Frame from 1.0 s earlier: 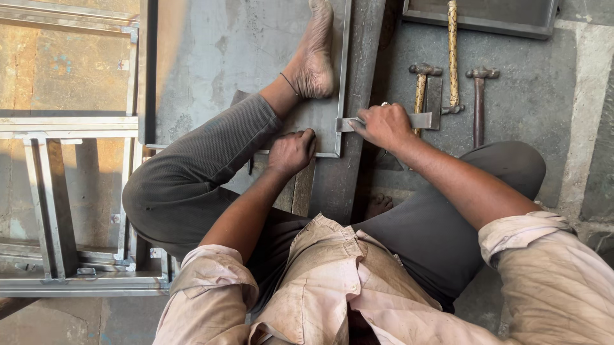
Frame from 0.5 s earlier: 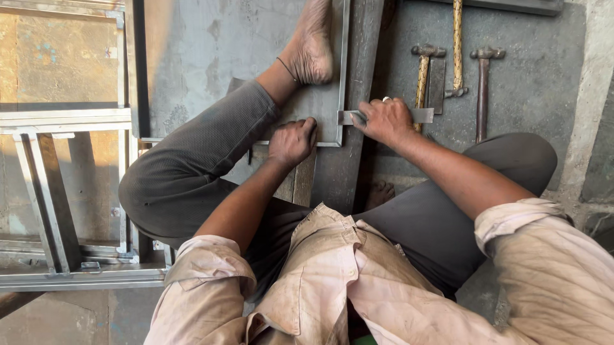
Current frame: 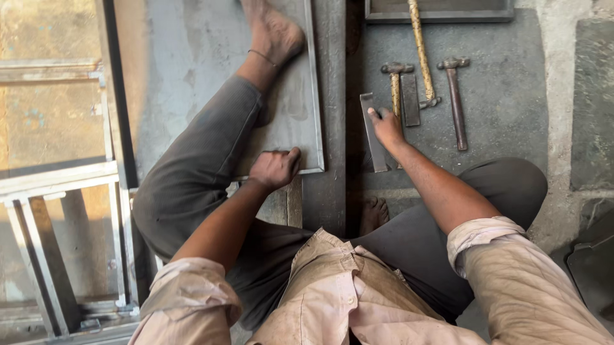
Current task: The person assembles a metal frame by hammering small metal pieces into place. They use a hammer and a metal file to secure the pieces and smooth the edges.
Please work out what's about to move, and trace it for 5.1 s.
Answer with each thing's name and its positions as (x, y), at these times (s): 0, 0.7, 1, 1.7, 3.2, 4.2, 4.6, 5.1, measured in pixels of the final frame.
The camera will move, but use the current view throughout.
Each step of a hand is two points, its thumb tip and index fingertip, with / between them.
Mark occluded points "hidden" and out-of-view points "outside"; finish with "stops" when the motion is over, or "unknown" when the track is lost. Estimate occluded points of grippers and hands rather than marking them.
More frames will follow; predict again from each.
flat metal file: (373, 132) (388, 153) stops
hammer with yellow patterned handle: (396, 101) (404, 105) (409, 96) (376, 164) (360, 11) (371, 157) stops
large rectangular metal tray: (219, 72) (210, 44) (213, 73) (214, 71) (214, 38) (253, 124) (276, 76) (254, 43)
left hand: (299, 157)/(294, 151) (297, 156)/(291, 149) (299, 160)/(293, 152) (300, 152)/(294, 146) (294, 151)/(289, 146) (184, 234)/(179, 222) (295, 96)/(292, 83) (327, 41)/(319, 19)
right hand: (369, 106)/(380, 109) (392, 122)/(410, 106) (399, 102)/(411, 102) (375, 167)/(388, 155) (352, 6)/(360, 15) (435, 177)/(446, 162) (529, 224)/(531, 215) (585, 271)/(601, 265)

